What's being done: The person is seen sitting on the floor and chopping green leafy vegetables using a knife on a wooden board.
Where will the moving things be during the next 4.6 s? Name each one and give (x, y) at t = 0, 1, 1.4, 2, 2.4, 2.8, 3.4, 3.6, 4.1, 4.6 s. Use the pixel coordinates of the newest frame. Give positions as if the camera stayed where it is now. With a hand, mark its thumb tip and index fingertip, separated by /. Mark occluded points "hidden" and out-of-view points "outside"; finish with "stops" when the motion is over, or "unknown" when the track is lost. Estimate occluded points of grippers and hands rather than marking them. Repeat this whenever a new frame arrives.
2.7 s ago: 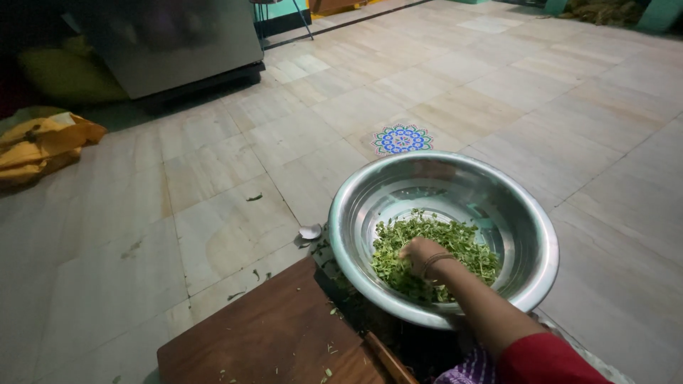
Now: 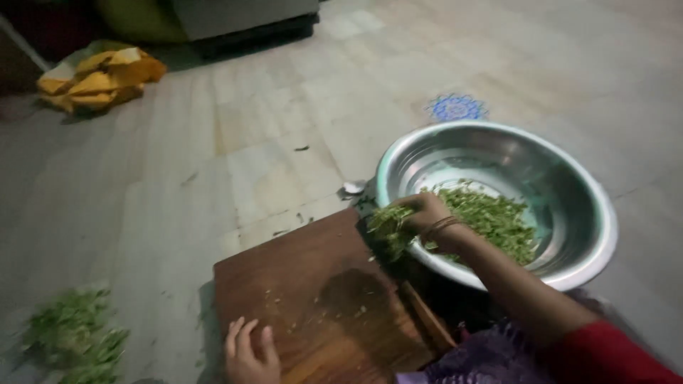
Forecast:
handful of loose green leaves: (392, 227) (305, 305) (319, 294) (308, 305) (310, 308) (310, 309) (308, 307) stops
black-bladed knife with wooden handle: (403, 286) (403, 286) (395, 293) (346, 318) (321, 327) (319, 333) (310, 335) (310, 334) (306, 341) (300, 336)
left hand: (264, 328)/(251, 327) (289, 332)/(250, 311) (334, 305)/(311, 278) (320, 308)/(299, 297) (300, 309)/(296, 290) (307, 314)/(300, 302) (303, 325)/(296, 310) (301, 326)/(301, 314) (292, 328)/(287, 318) (291, 330)/(288, 320)
right hand: (397, 228)/(388, 217) (378, 296)/(383, 280) (399, 310)/(408, 293) (357, 344)/(357, 304) (335, 363)/(331, 315) (337, 370)/(328, 324) (336, 372)/(322, 326) (333, 371)/(319, 324) (330, 373)/(316, 325) (327, 370)/(313, 326)

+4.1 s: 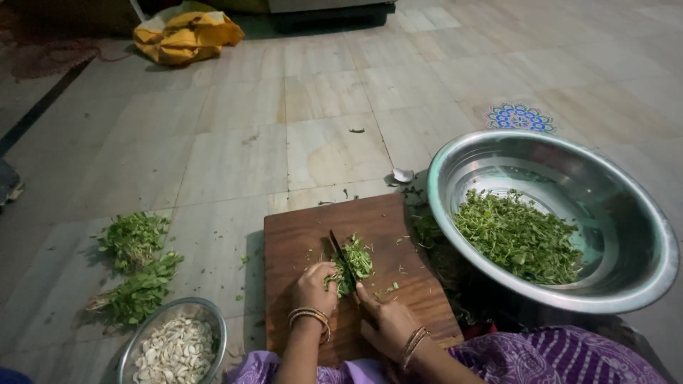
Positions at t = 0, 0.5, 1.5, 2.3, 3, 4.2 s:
black-bladed knife with wooden handle: (355, 285) (351, 281) (345, 288) (351, 294) (352, 292) (349, 303)
left hand: (334, 280)/(331, 269) (333, 281)/(332, 272) (329, 279)/(325, 267) (329, 287)/(332, 276) (336, 281)/(330, 272) (332, 289)/(334, 285)
right hand: (365, 323)/(359, 280) (362, 320)/(355, 280) (358, 329)/(350, 286) (365, 329)/(355, 285) (364, 327)/(359, 283) (366, 341)/(353, 297)

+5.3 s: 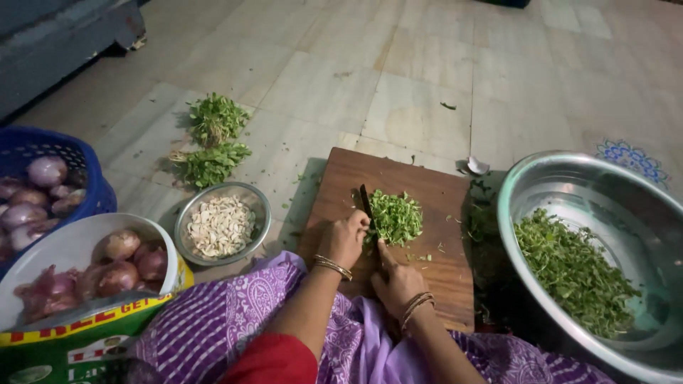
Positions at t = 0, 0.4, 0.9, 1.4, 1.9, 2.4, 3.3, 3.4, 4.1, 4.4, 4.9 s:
handful of loose green leaves: (393, 218) (385, 217) (389, 215) (385, 215) (396, 211) (373, 215) (430, 199) (454, 198) (566, 232) hidden hidden
black-bladed knife with wooden handle: (378, 239) (385, 247) (374, 245) (416, 234) (449, 243) stops
left hand: (363, 229)/(366, 220) (362, 238)/(362, 207) (359, 229)/(358, 230) (366, 219)/(365, 202) (381, 226)/(369, 195) (349, 211)/(339, 187) (356, 214)/(343, 192) (355, 214)/(344, 195) (350, 210)/(344, 195) (354, 220)/(355, 203) (345, 208)/(336, 187)
right hand: (378, 279)/(381, 240) (384, 276)/(390, 235) (375, 285)/(375, 245) (415, 257)/(426, 233) (423, 243)/(431, 227) (371, 207)/(386, 178) (422, 192)/(419, 196) (454, 188)/(448, 192) (558, 216)/(554, 208) (383, 237)/(397, 204) (351, 281)/(345, 244)

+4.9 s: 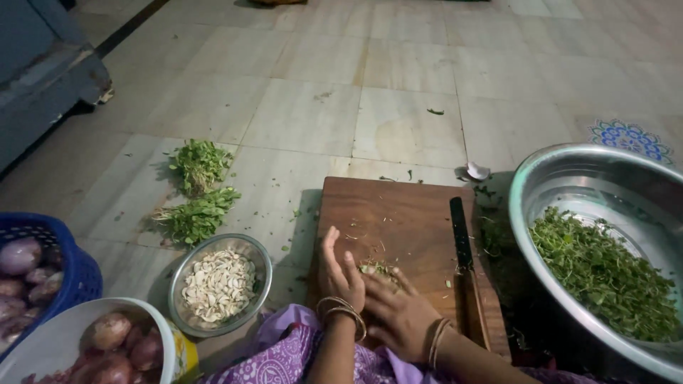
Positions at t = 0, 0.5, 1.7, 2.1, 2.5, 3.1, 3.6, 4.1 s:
bunch of leafy greens: (196, 217) (196, 217) (196, 217) (196, 217) (196, 217) (196, 217) (195, 204) (168, 192)
left hand: (348, 250)/(335, 226) (347, 249)/(334, 229) (354, 249)/(350, 241) (376, 255)/(375, 250) (322, 293)/(326, 282) (264, 249)/(253, 244) (210, 211)/(178, 191) (179, 206)/(159, 191)
right hand: (368, 329)/(354, 288) (374, 295)/(392, 232) (415, 314)/(414, 311) (604, 272)/(604, 270) (602, 293)/(614, 271) (578, 276)/(584, 274) (482, 311)/(490, 266) (479, 310)/(487, 266)

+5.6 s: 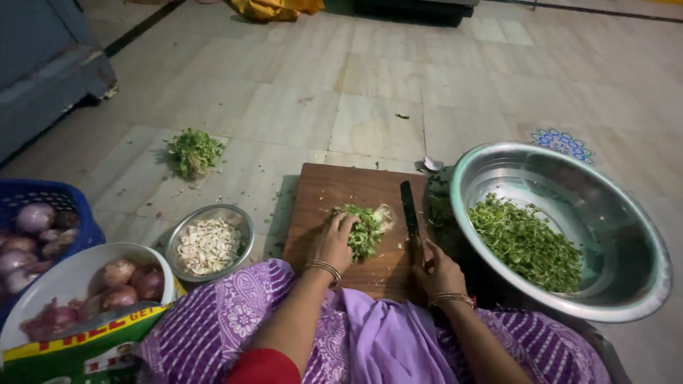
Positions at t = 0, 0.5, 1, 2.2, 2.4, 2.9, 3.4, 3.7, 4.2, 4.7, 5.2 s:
bunch of leafy greens: (363, 229) (367, 225) (371, 237) (375, 242) (374, 241) (376, 243) (379, 244) (378, 243) (373, 238) (375, 239) (367, 233)
left hand: (346, 244)/(354, 219) (367, 245)/(359, 233) (371, 249)/(371, 244) (366, 247)/(369, 239) (374, 251)/(371, 246) (377, 256)/(380, 236) (374, 254)/(377, 236) (374, 257)/(379, 233) (369, 254)/(379, 233) (373, 253)/(381, 233) (370, 258)/(372, 225)
right hand: (414, 269)/(428, 241) (412, 276)/(422, 255) (406, 260)/(411, 244) (390, 263)/(389, 251) (391, 262)/(391, 253) (396, 257)/(398, 251) (411, 259)/(411, 258) (401, 261)/(403, 255) (386, 241)/(391, 239) (398, 242)/(407, 243) (412, 261)/(431, 243)

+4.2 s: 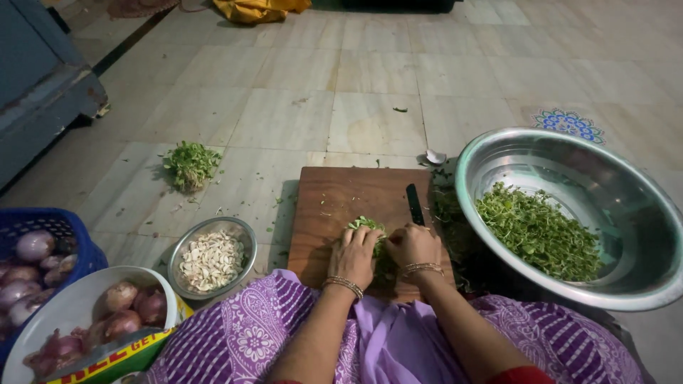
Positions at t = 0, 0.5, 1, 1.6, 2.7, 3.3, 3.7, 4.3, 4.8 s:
black-bladed knife with wooden handle: (419, 224) (419, 224) (424, 242) (386, 252) (378, 256) (372, 248) (374, 240) (381, 240) (391, 251)
bunch of leafy greens: (374, 241) (376, 241) (366, 235) (367, 232) (364, 233) (364, 235) (363, 232) (365, 230) (360, 234)
left hand: (371, 256)/(380, 233) (375, 255)/(381, 233) (372, 259)/(372, 225) (369, 255)/(360, 220) (362, 250)/(360, 227) stops
right hand: (388, 240)/(393, 238) (401, 241)/(410, 240) (416, 259)/(435, 239) (392, 281)/(406, 249) (385, 302)/(390, 260) (387, 293)/(386, 249) (385, 272)/(383, 235) (390, 278)/(386, 240) (401, 287)/(397, 247)

